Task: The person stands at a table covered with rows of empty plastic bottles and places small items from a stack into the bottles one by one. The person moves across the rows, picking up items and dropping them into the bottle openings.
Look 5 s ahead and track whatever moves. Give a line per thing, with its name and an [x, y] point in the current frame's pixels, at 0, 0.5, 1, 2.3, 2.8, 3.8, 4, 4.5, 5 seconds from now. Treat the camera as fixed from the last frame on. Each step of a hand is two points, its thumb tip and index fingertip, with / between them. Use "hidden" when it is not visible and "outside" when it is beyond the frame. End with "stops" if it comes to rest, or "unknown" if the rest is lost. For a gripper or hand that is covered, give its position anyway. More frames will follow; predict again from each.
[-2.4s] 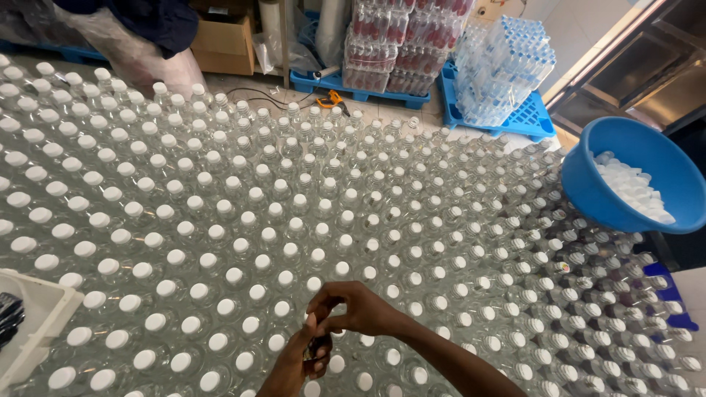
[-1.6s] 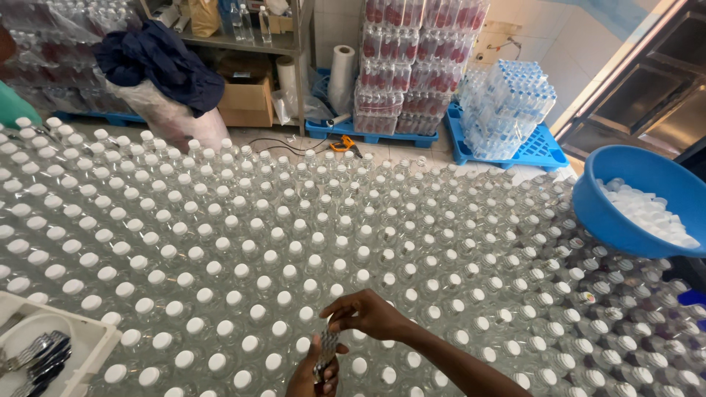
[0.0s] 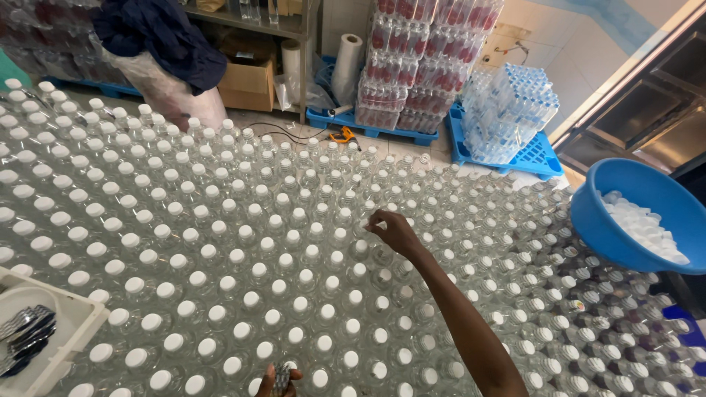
stack of patterned shrink seals: hidden hidden [286, 378] [291, 376] [278, 388] [310, 372] [320, 387] [298, 381] [305, 391]
clear shrink seal: [366, 225] [368, 224] [367, 226] [354, 234] [363, 245] hidden hidden hidden hidden
right hand: [366, 229]/[369, 223] [367, 233]/[368, 219] [362, 231]/[358, 210] [356, 234]/[350, 226] [361, 248]/[366, 242] [320, 351]/[317, 331] [325, 367]/[321, 353] [322, 357]/[315, 340] [313, 367]/[300, 352]

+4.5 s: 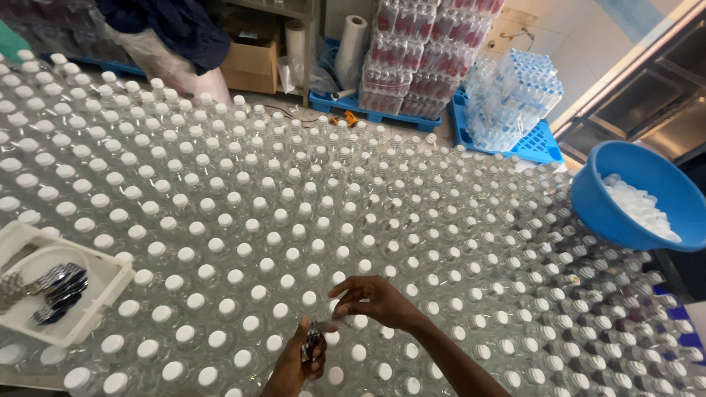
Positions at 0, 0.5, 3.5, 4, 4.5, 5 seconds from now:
stack of patterned shrink seals: [311, 339] [320, 346] [290, 388] [284, 378] [279, 368] [278, 373]
clear shrink seal: hidden hidden [325, 346] [363, 261] [368, 265] [367, 268]
left hand: [304, 317]/[336, 330] [312, 321]/[338, 332] [286, 367]/[317, 384] unknown
right hand: [337, 313]/[330, 299] [329, 322]/[316, 309] [326, 347]/[329, 340] [366, 261]/[361, 252] [369, 268]/[366, 258] [365, 275]/[367, 264]

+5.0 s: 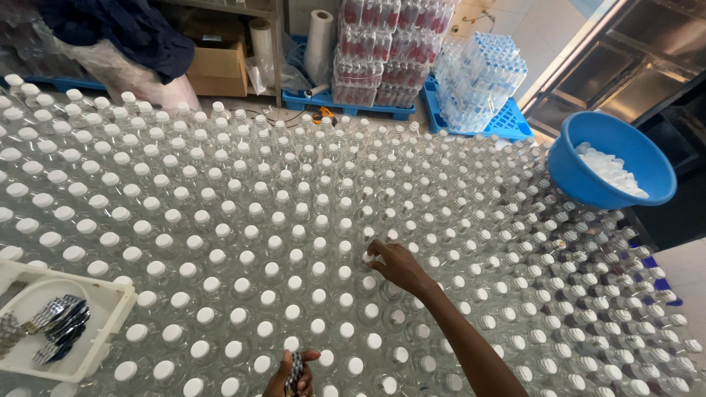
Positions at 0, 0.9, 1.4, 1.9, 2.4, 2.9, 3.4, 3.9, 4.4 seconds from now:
stack of patterned shrink seals: [295, 372] [335, 356] [333, 358] [327, 343] [323, 348] [326, 348] [338, 362] [333, 357] [329, 359]
clear shrink seal: hidden hidden hidden [365, 269] [371, 283] [371, 283] hidden hidden hidden
left hand: [287, 350]/[318, 354] [332, 331]/[345, 359] [327, 338]/[352, 358] [317, 329]/[347, 338] [313, 335]/[344, 342] [316, 332]/[349, 342] [335, 342]/[357, 357] [326, 339]/[355, 352] [322, 342]/[351, 355]
right hand: [368, 265]/[369, 254] [340, 343]/[342, 323] [341, 341]/[338, 324] [365, 273]/[363, 262] [370, 286]/[372, 279] [368, 291]/[370, 281] [345, 348]/[348, 336] [370, 300]/[366, 290] [372, 319]/[374, 306]

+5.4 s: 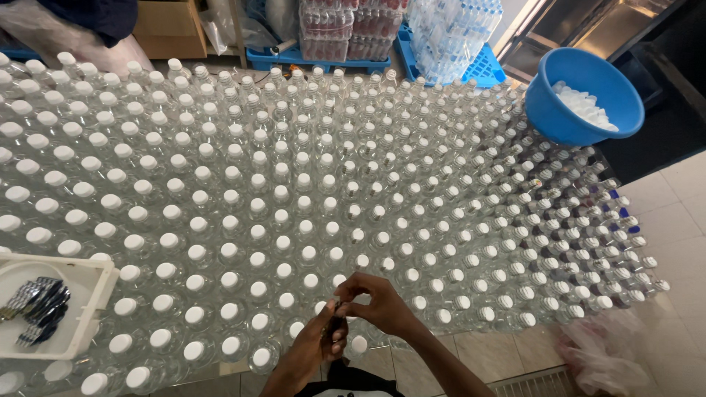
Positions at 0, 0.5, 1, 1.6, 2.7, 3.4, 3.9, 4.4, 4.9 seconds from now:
stack of patterned shrink seals: [334, 321] [332, 341] [314, 345] [330, 350] [348, 369] [361, 375] outside [314, 378] [310, 373]
clear shrink seal: hidden [351, 315] [370, 269] [368, 289] [363, 294] hidden hidden hidden hidden
left hand: [332, 299]/[342, 320] [330, 318]/[355, 337] [308, 324]/[340, 337] [322, 332]/[352, 338] [336, 354]/[368, 351] [350, 358]/[372, 365] [361, 369]/[368, 393] [308, 355]/[340, 363] [301, 357]/[333, 366]
right hand: [339, 308]/[339, 296] [356, 322]/[354, 310] [372, 274]/[369, 267] [373, 296]/[365, 283] [370, 303]/[359, 287] [371, 355]/[358, 333] [363, 384]/[360, 366] [350, 311]/[349, 300] [351, 324]/[352, 311]

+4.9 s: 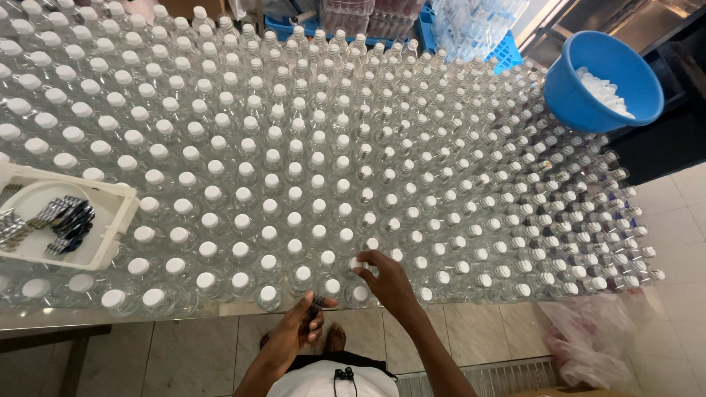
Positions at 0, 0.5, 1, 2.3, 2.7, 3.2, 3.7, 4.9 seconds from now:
stack of patterned shrink seals: [314, 308] [324, 308] [335, 319] [339, 322] [319, 321] [333, 337] [300, 320] [297, 312]
left hand: [308, 291]/[336, 305] [322, 287]/[340, 303] [340, 293]/[364, 310] [342, 295]/[354, 288] [319, 295]/[336, 288] [341, 308]/[364, 324] [299, 297]/[324, 299] [291, 292]/[319, 286]
right hand: [356, 271]/[358, 260] [344, 291]/[345, 273] [358, 296]/[357, 286] [356, 304]/[356, 289] [354, 311]/[373, 264] [338, 321]/[336, 298] [333, 285]/[334, 275] [330, 296]/[325, 277]

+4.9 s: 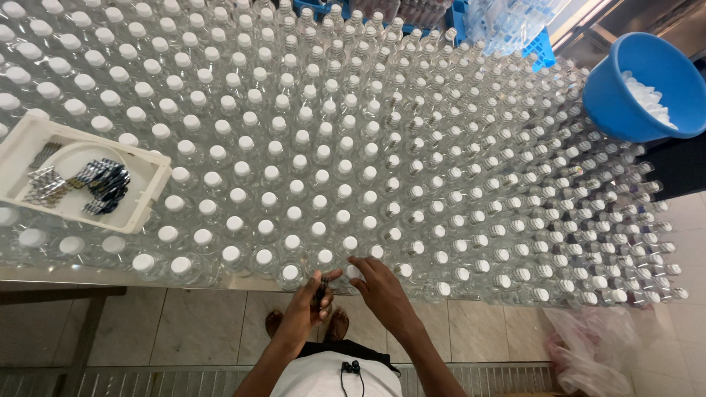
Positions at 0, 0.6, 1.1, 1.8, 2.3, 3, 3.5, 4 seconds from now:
stack of patterned shrink seals: [320, 292] [294, 294] [284, 296] [281, 295] [284, 296] [283, 299] [289, 301] [318, 298]
left hand: [316, 272]/[342, 269] [290, 274]/[324, 278] [281, 274]/[317, 280] [278, 275]/[313, 280] [280, 276]/[317, 282] [278, 278]/[316, 284] [285, 279]/[321, 289] [321, 276]/[334, 296]
right hand: [351, 280]/[348, 261] [351, 282]/[354, 264] [350, 282]/[355, 259] [347, 281]/[352, 268] [347, 282]/[353, 269] [352, 283]/[345, 262] [330, 296]/[330, 275] [330, 287]/[331, 270]

